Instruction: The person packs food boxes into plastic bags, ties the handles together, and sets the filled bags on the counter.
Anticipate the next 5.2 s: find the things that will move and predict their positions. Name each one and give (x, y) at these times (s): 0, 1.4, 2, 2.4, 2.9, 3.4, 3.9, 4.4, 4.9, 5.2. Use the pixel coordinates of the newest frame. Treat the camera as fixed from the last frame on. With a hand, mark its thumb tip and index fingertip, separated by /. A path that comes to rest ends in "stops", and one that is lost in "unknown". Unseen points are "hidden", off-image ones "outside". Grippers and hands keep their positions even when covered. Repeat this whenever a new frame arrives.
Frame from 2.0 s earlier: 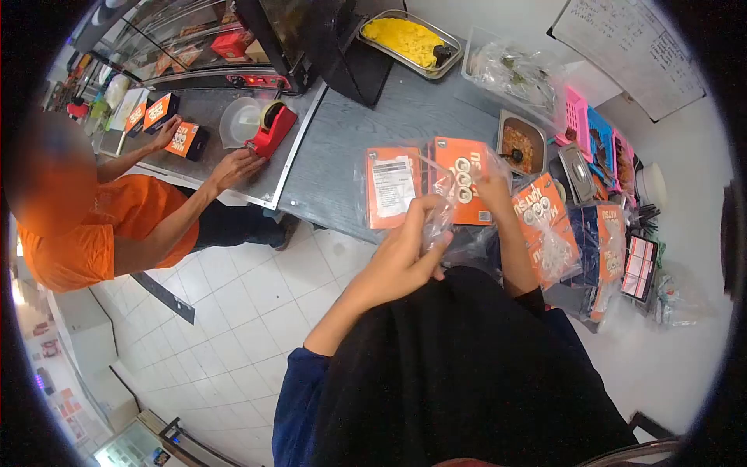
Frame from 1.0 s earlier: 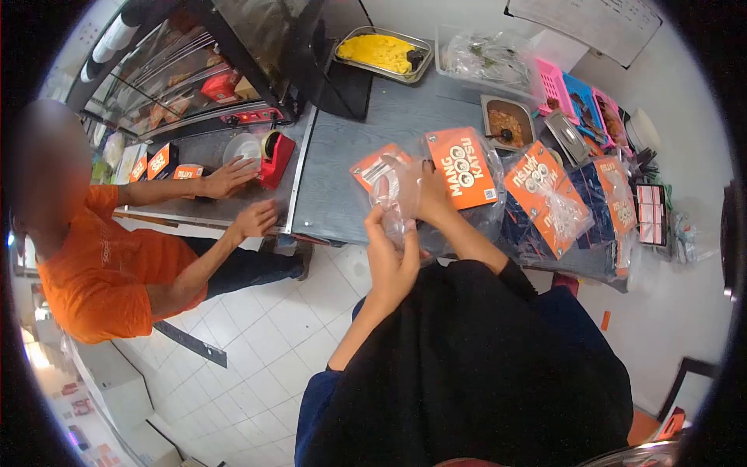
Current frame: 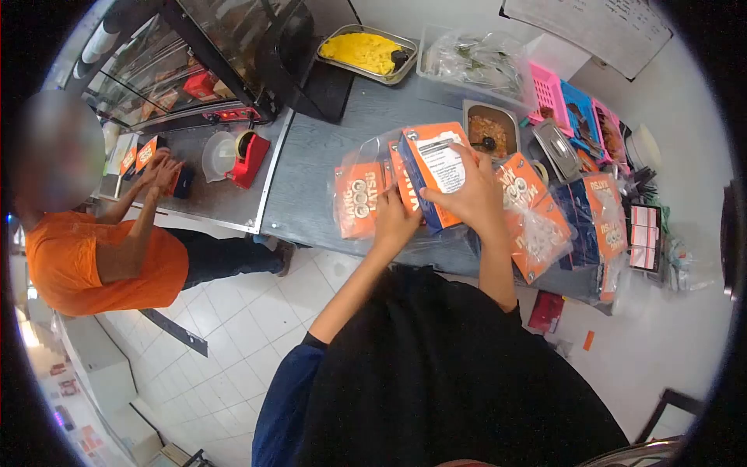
clear plastic bag: (397, 193) (378, 201) (371, 200) (377, 206) (377, 206) (377, 206) (383, 174) (375, 186) (385, 200) (387, 174)
orange food box with receipt: (439, 169) (428, 164) (419, 168) (415, 162) (417, 165) stops
orange Mang Katsu food box: hidden (292, 182) (292, 182) (290, 182) (274, 189) (486, 185) (388, 234) (354, 183) (358, 179) (358, 179)
left hand: (415, 207)/(395, 179) (412, 238)/(394, 221) (337, 221)/(314, 201) (307, 194)/(270, 176) (297, 205)/(250, 182) (465, 252)/(458, 187) (293, 206)/(282, 192) (291, 202)/(289, 199) (321, 237)/(291, 187) (282, 205)/(272, 175)
right hand: (430, 193)/(458, 146) (412, 192)/(437, 150) (408, 188)/(433, 149) (411, 192)/(411, 183) (440, 189)/(446, 170) (494, 211)/(502, 187) (419, 241)/(408, 202) (380, 227)/(392, 198) (434, 256)/(423, 233) (482, 211)/(478, 201)

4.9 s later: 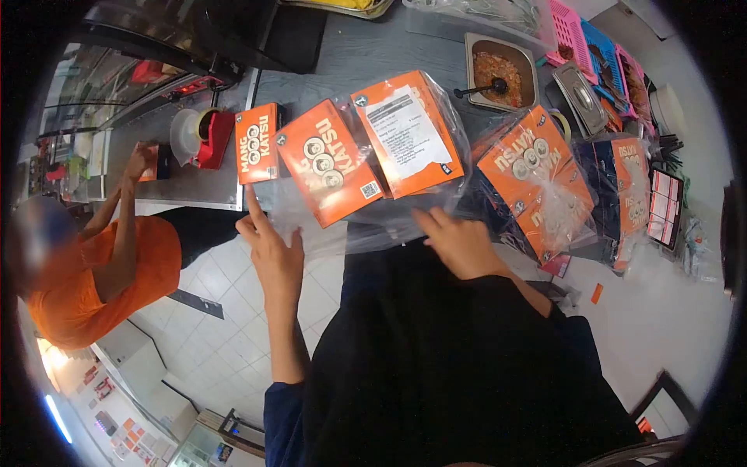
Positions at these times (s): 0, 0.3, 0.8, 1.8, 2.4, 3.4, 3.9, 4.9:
clear plastic bag: (368, 181) (358, 172) (353, 156) (372, 179) (382, 208) (305, 197) (292, 195) (309, 175)
orange food box with receipt: (406, 133) (406, 133) (401, 134) (407, 160) (428, 170) (386, 177) stops
orange Mang Katsu food box: (330, 161) (330, 161) (322, 159) (331, 179) (342, 191) (303, 166) (303, 166) hidden
orange Mang Katsu food box: hidden hidden (233, 159) (233, 159) (233, 159) (246, 138) (168, 87) (352, 185)
left hand: (296, 231)/(246, 188) (234, 225)/(210, 196) (200, 208)/(223, 178) (336, 164)/(301, 91) (213, 205)/(218, 142) (255, 145)/(213, 131) (169, 112)/(149, 62) (226, 151)/(187, 68)
right hand: (434, 239)/(420, 212) (495, 205)/(489, 192) (520, 166)/(515, 157) (386, 130)/(405, 79) (471, 239)/(432, 198) (413, 290)/(450, 270) (311, 185)/(340, 123) (337, 191)/(365, 136)

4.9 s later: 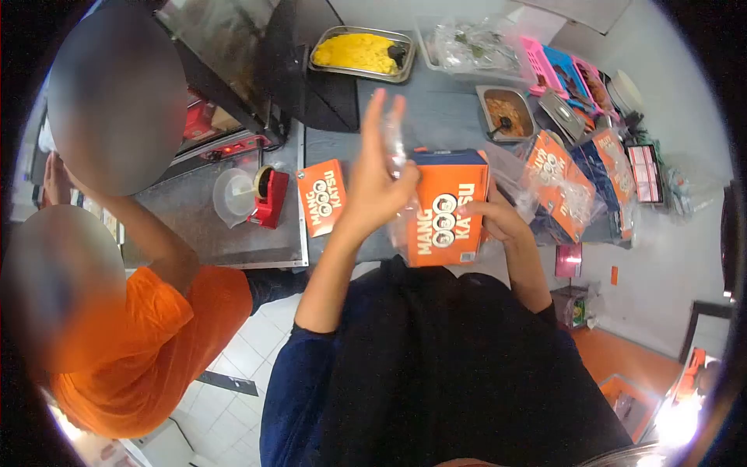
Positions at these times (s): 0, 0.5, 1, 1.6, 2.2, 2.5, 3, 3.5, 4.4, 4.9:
clear plastic bag: (449, 193) (443, 197) (452, 187) (447, 192) (443, 196) (445, 191) (426, 202) (432, 200) (432, 200) (456, 200)
orange food box with receipt: (477, 197) (477, 197) (466, 193) (468, 197) (474, 195) (480, 186) (414, 208) (439, 207) stops
orange Mang Katsu food box: (447, 210) (410, 181) (409, 186) (408, 191) (409, 192) (410, 193) hidden hidden hidden hidden
orange Mang Katsu food box: (322, 197) (322, 197) (322, 197) (322, 197) (322, 197) (322, 197) (322, 197) (320, 186) (549, 146) (513, 219)
left hand: (408, 169)/(383, 96) (428, 227)/(433, 176) (420, 247)/(413, 201) (391, 256)/(393, 215) (399, 257)/(400, 218) (410, 253)/(396, 213) (334, 214)/(314, 184) (343, 199)/(302, 185) (519, 136)/(516, 85) (505, 130)/(506, 122)
right hand: (460, 206)/(458, 169) (447, 203)/(456, 175) (460, 222)/(478, 179) (464, 222)/(489, 182) (462, 232)/(488, 186) (473, 206)/(496, 171) (430, 210)/(455, 172) (470, 214)/(465, 196) (571, 200)/(561, 159) (550, 255)/(543, 195)

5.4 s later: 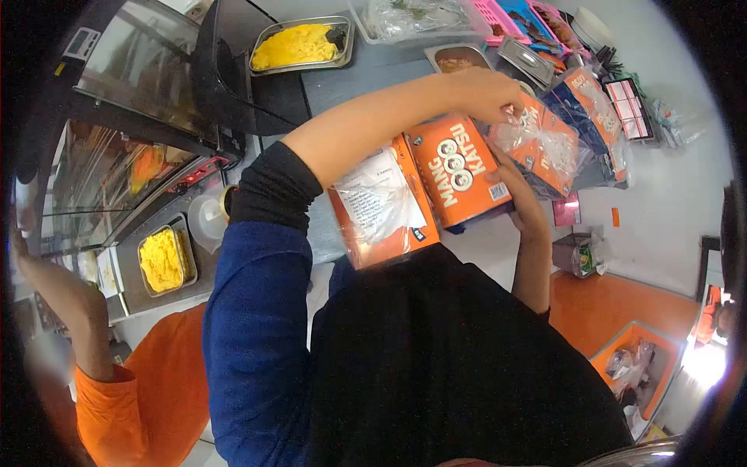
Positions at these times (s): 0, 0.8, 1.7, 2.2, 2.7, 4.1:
clear plastic bag: (420, 193) (395, 173) (408, 164) (409, 162) (446, 152) (455, 172)
orange food box with receipt: (381, 204) (374, 204) (442, 135) (434, 142) (468, 139) (473, 160)
orange Mang Katsu food box: hidden hidden (369, 175) (369, 175) (410, 165) (413, 184)
orange Mang Katsu food box: (458, 170) (425, 151) hidden hidden hidden hidden
left hand: (503, 119)/(511, 117) (388, 180)/(385, 114) (331, 198)/(313, 176) (345, 213)/(328, 203) (348, 187)/(374, 174) (437, 163)/(421, 155)
right hand: (491, 173)/(484, 142) (431, 178)/(437, 164) (472, 131)/(467, 125) (477, 162)/(486, 145) (551, 136)/(546, 132) (530, 196)/(521, 183)

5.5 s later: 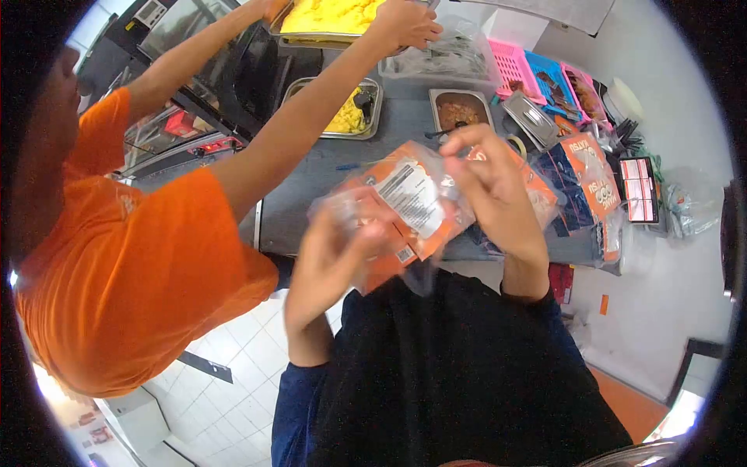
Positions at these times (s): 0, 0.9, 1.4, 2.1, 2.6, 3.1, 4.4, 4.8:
clear plastic bag: (394, 216) (390, 217) (398, 211) (406, 204) (395, 203) (392, 200) (396, 221) (373, 214)
orange food box with receipt: (417, 196) (408, 213) stops
left hand: (369, 224)/(365, 193) (414, 252)/(390, 182) (406, 217)/(408, 214) (422, 214)/(411, 192) (410, 238)/(377, 163) (412, 229)/(400, 165) (403, 206)/(407, 222) (368, 174)/(373, 191)
right hand: (445, 168)/(443, 160) (397, 216)/(391, 193) (388, 216)/(373, 195) (412, 232)/(374, 193) (397, 232)/(387, 220) (388, 222)/(379, 209) (329, 228)/(322, 218) (328, 166)/(324, 159)

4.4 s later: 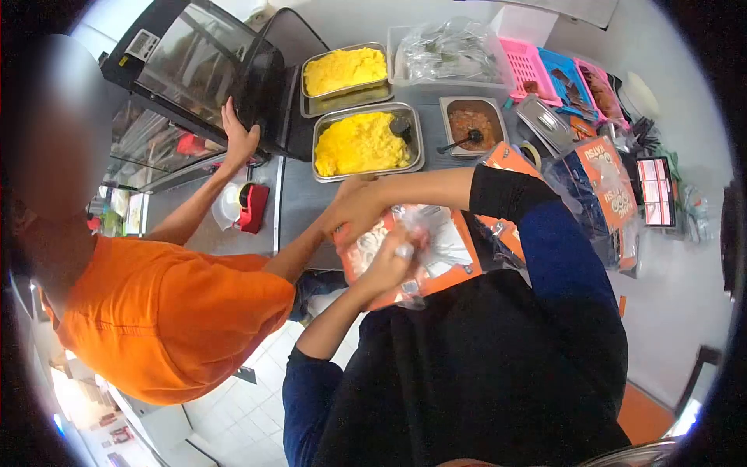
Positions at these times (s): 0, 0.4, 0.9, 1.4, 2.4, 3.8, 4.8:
clear plastic bag: (409, 248) (386, 241) (384, 243) (382, 243) (381, 239) (377, 229) (423, 221)
orange food box with receipt: (441, 243) (441, 243) (441, 243) (441, 243) (441, 243) (441, 243) (442, 223)
orange Mang Katsu food box: (373, 257) (373, 257) (373, 257) (373, 257) (373, 257) (373, 257) (367, 213)
left hand: (414, 238)/(419, 249) (379, 205)/(385, 221) (372, 212)/(377, 212) (361, 249)/(361, 231) (361, 222)/(364, 210) (364, 245)/(367, 230) (403, 216)/(382, 207)
right hand: (344, 254)/(338, 242) (341, 194)/(336, 186) (384, 238)/(383, 216) (400, 216)/(393, 216) (392, 239)/(383, 234) (378, 208)/(387, 215) (648, 168)/(649, 163)

